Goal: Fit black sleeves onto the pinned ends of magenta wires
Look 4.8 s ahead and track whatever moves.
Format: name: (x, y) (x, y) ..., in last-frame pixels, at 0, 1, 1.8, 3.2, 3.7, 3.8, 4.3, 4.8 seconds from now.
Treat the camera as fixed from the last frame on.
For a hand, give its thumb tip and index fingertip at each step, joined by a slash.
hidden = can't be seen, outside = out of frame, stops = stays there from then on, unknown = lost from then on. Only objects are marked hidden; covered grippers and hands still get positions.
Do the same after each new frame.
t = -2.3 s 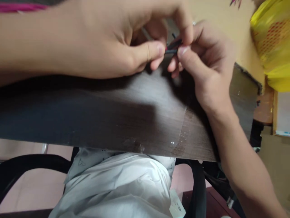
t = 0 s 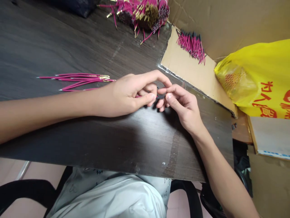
bunch of magenta wires with black sleeves: (152, 97) (153, 95) (165, 84) (198, 56) hidden hidden hidden hidden
small bunch of magenta pinned wires: (82, 76) (82, 76) (82, 76) (82, 76) (82, 76) (82, 76) (82, 76) (83, 67)
left hand: (159, 101)/(172, 89) (160, 95)/(170, 90) (165, 90)/(154, 98) (138, 55)/(146, 67) (123, 55)/(115, 63) (119, 77)/(108, 67) unknown
right hand: (165, 94)/(157, 95) (162, 92)/(160, 96) (163, 90)/(162, 85) (197, 54)/(201, 60) (192, 71)/(191, 84) (178, 88)/(180, 103) (169, 90)/(170, 99) (164, 92)/(161, 94)

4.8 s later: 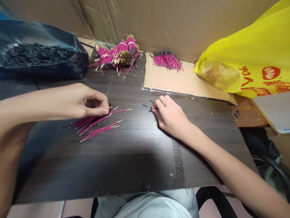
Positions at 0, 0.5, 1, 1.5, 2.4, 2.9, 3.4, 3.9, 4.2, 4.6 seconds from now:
small bunch of magenta pinned wires: (87, 116) (88, 108) (90, 108) (98, 97) (143, 130) (130, 128) (131, 135) (130, 135) stops
small bunch of black sleeves: (151, 110) (150, 114) (147, 116) (146, 119) (140, 139) (152, 116) (149, 124) stops
right hand: (154, 110)/(153, 111) (157, 114)/(152, 117) (153, 118)/(146, 117) (149, 123)/(143, 119) (139, 141)/(141, 145) (152, 116)/(153, 112) (148, 128)/(149, 117) (150, 125)/(150, 119) (148, 128)/(150, 119) (148, 128)/(151, 119)

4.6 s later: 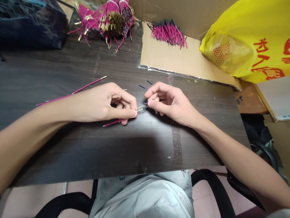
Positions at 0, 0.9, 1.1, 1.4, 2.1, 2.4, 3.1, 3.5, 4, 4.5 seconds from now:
small bunch of magenta pinned wires: (122, 118) (123, 117) (123, 116) (123, 116) (126, 115) (127, 114) (129, 114) (131, 112) stops
small bunch of black sleeves: (146, 105) (145, 107) (145, 108) (145, 108) (143, 110) (143, 109) (143, 112) (143, 109) (143, 107) (143, 106)
left hand: (140, 119)/(129, 123) (140, 117)/(131, 122) (141, 117)/(132, 121) (141, 116)/(132, 120) (142, 117)/(131, 119) (143, 116)/(133, 119) (142, 117)/(132, 118) (142, 112)/(134, 116) stops
right hand: (144, 107)/(148, 99) (145, 109)/(146, 102) (144, 112)/(146, 107) (145, 109)/(146, 108) (143, 112)/(145, 110) (143, 111)/(146, 109) (143, 117)/(147, 112) (143, 116)/(149, 110) (145, 110)/(147, 109) (146, 109)/(146, 111)

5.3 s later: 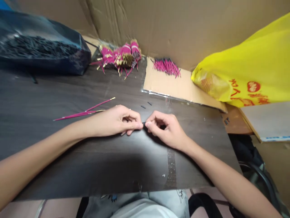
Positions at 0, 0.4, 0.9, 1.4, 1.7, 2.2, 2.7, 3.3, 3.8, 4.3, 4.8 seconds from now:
small bunch of magenta pinned wires: (134, 128) (132, 126) (131, 124) (135, 117) (137, 119) (138, 118) (138, 119) (141, 117) stops
small bunch of black sleeves: (144, 125) (143, 123) (141, 119) (150, 112) (151, 113) (151, 109) stops
left hand: (144, 128)/(134, 132) (142, 125)/(136, 132) (140, 122)/(134, 131) (140, 119)/(136, 129) (142, 121)/(136, 131) (142, 120)/(138, 131) (144, 121)/(136, 133) (145, 120)/(137, 131) (146, 121)/(138, 131) (144, 120)/(140, 132) (148, 120)/(139, 131)
right hand: (145, 125)/(147, 129) (144, 121)/(146, 127) (140, 120)/(143, 123) (145, 115)/(147, 115) (137, 125)/(139, 117) (142, 116)/(145, 115) (144, 116)/(149, 110) (150, 113)/(159, 107) (151, 111)/(159, 108) (152, 111)/(156, 109) (154, 109)/(157, 109)

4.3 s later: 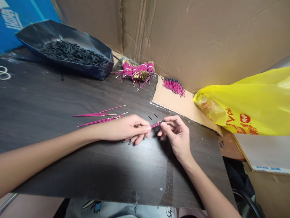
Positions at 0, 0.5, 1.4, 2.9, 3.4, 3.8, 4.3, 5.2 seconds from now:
small bunch of magenta pinned wires: (150, 128) (151, 127) (152, 126) (159, 131) (159, 136) (165, 133) (187, 87) (183, 92)
small bunch of black sleeves: (161, 122) (161, 122) (165, 121) (163, 118) (159, 123) (163, 120) (184, 79) hidden
left hand: (154, 130)/(146, 140) (158, 131)/(146, 140) (157, 130)/(148, 139) (156, 133)/(156, 132) (153, 131)/(161, 117) (154, 130)/(161, 115) (148, 132)/(158, 133) (145, 134)/(154, 138)
right hand: (161, 123)/(164, 122) (164, 122)/(165, 122) (166, 121)/(166, 117) (160, 124)/(156, 130) (157, 126)/(154, 134) (164, 123)/(161, 132) (181, 82)/(184, 87) (181, 88)/(186, 89)

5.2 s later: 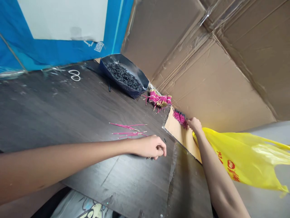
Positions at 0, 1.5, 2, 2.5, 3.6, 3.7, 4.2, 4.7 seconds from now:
small bunch of magenta pinned wires: (128, 134) (128, 134) (128, 134) (135, 140) (146, 139) (146, 135) (154, 136) (155, 140)
pair of black sleeves: (165, 140) (165, 140) (165, 140) (165, 140) (155, 147) (153, 149) (158, 150) (169, 146)
left hand: (161, 154)/(165, 159) (161, 154)/(164, 159) (162, 128)/(163, 131) (139, 146)/(136, 142) (161, 137)/(154, 137) (162, 135)/(156, 137) (168, 138)/(163, 138) (166, 143)/(163, 143)
right hand: (185, 121)/(189, 123) (184, 116)/(188, 119) (163, 147)/(164, 151) (165, 144)/(165, 139) (157, 147)/(156, 148) (156, 148)/(154, 150) (162, 151)/(157, 153) (169, 149)/(170, 144)

